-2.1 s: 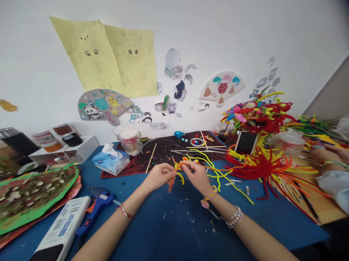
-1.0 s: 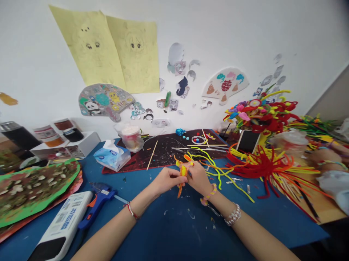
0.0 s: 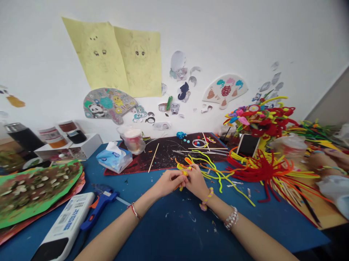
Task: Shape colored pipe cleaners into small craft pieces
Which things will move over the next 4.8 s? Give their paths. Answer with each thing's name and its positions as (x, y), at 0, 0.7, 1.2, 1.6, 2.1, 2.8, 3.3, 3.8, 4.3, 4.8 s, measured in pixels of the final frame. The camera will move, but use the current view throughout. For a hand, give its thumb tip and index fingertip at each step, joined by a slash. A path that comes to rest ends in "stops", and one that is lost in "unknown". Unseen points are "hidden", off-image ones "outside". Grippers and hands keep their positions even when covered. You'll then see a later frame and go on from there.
yellow and orange coiled pipe cleaner piece: (184, 173) (184, 169) (181, 168) (179, 171) (181, 167) (181, 167) (181, 167) (180, 168) (180, 169) (185, 167)
left hand: (187, 177)/(187, 185) (181, 175)/(178, 173) (175, 171)/(174, 168) (171, 169)/(171, 166) (170, 168)/(170, 171) (169, 167)/(168, 171) (167, 166)/(165, 175) (166, 166)/(165, 173) (172, 172)/(175, 171) (177, 170)/(182, 179)
right hand: (184, 176)/(183, 180) (192, 167)/(189, 172) (186, 168)/(188, 176) (182, 174)/(186, 183) (187, 171)/(191, 179) (187, 169)/(191, 178) (186, 170)/(191, 179) (185, 173)/(190, 182) (184, 172)/(189, 179) (191, 166)/(192, 172)

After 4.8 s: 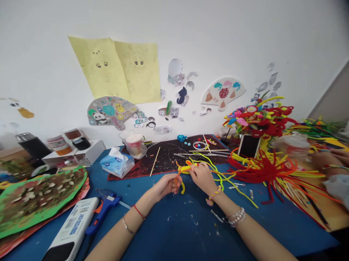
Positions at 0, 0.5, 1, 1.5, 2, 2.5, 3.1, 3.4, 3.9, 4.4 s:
yellow and orange coiled pipe cleaner piece: (185, 170) (188, 172) (189, 170) (183, 170) (186, 172) (181, 172) (181, 174) (181, 173) (184, 180) (187, 188)
left hand: (177, 173)/(182, 182) (187, 186)/(190, 185) (182, 176)/(180, 185) (171, 172)/(165, 177) (179, 184)/(181, 175) (173, 176)/(174, 175) (178, 173)/(178, 178) (177, 172)/(177, 176) (180, 179)/(181, 183) (190, 187)/(197, 195)
right hand: (191, 168)/(193, 175) (192, 169)/(185, 165) (196, 167)/(196, 173) (191, 170)/(193, 177) (196, 167)/(200, 174) (188, 168)/(189, 177) (186, 173)/(190, 179) (188, 173)/(191, 177) (190, 177)/(190, 181) (184, 176)/(190, 186)

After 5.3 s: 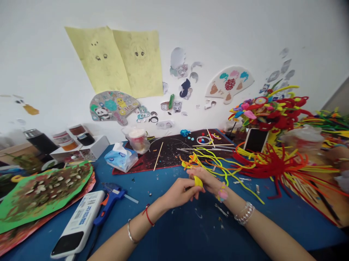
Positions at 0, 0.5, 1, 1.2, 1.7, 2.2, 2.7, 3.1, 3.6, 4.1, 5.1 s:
yellow and orange coiled pipe cleaner piece: (198, 182) (195, 180) (191, 171) (189, 171) (182, 173) (182, 174) (184, 166) (186, 167) (192, 172) (185, 166) (190, 169)
left hand: (200, 187)/(203, 195) (197, 181)/(201, 191) (195, 174)/(197, 185) (189, 175)/(194, 184) (182, 167)/(182, 179) (179, 166)/(180, 180) (181, 170)/(183, 174) (186, 173)/(185, 179) (196, 181)/(198, 185) (185, 169)/(189, 178) (193, 177)/(191, 187)

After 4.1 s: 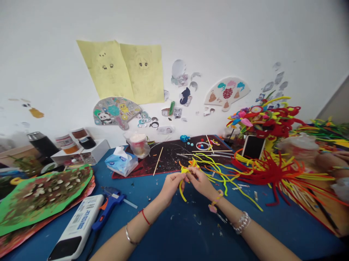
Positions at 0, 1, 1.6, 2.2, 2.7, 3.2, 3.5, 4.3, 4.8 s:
yellow and orange coiled pipe cleaner piece: (185, 171) (189, 174) (186, 172) (189, 173) (194, 171) (190, 170) stops
left hand: (185, 174)/(188, 183) (192, 182)/(190, 192) (189, 180)/(188, 187) (191, 182)/(193, 187) (187, 179)/(189, 187) (176, 173)/(177, 178) (179, 174)/(181, 169) (179, 173)/(180, 174) (175, 173)/(173, 176)
right hand: (188, 173)/(187, 176) (191, 170)/(192, 179) (192, 168)/(190, 178) (191, 170)/(195, 178) (198, 164)/(198, 168) (197, 165)/(196, 166) (197, 165)/(195, 164) (197, 164)/(196, 163) (193, 168)/(192, 168)

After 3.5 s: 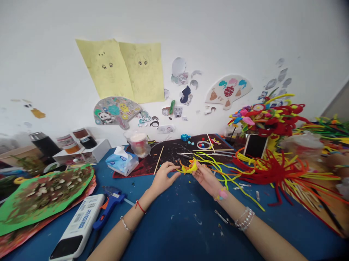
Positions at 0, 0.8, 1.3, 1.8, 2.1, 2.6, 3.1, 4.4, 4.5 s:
yellow and orange coiled pipe cleaner piece: (191, 169) (191, 168) (189, 170) (191, 170) (194, 171) (190, 171) (186, 170) (182, 167) (182, 168)
left hand: (179, 173)/(181, 168) (179, 173)/(180, 174) (175, 173)/(173, 176) (165, 169)/(166, 167) (159, 167)/(158, 161) (175, 168)/(178, 169) (184, 175)/(188, 178) stops
right hand: (197, 164)/(195, 163) (198, 163)/(196, 162) (193, 167)/(192, 167) (196, 165)/(194, 165) (195, 164)/(194, 167) (193, 166)/(189, 168) (189, 170)/(187, 167) (186, 175)/(184, 173) (186, 175)/(184, 173)

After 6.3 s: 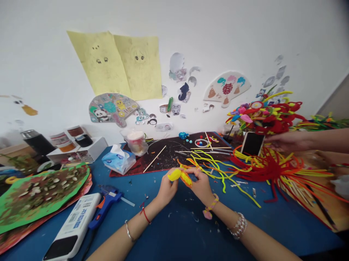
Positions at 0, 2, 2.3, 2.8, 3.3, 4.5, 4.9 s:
yellow and orange coiled pipe cleaner piece: (178, 175) (169, 167) (169, 166) (160, 160) (163, 162) stops
orange and yellow pipe cleaner piece with loose tails: (190, 160) (193, 166) (198, 168) (185, 164) (180, 174) (180, 177) (200, 171)
left hand: (178, 175)/(183, 171) (176, 169)/(176, 174) (176, 169)/(175, 173) (170, 162)/(170, 165) (171, 163)/(171, 168) stops
right hand: (185, 176)/(184, 174) (202, 161)/(201, 163) (205, 155)/(203, 154) (189, 168)/(186, 165) (187, 175)/(178, 170) (187, 180)/(187, 187) (259, 157)/(255, 161)

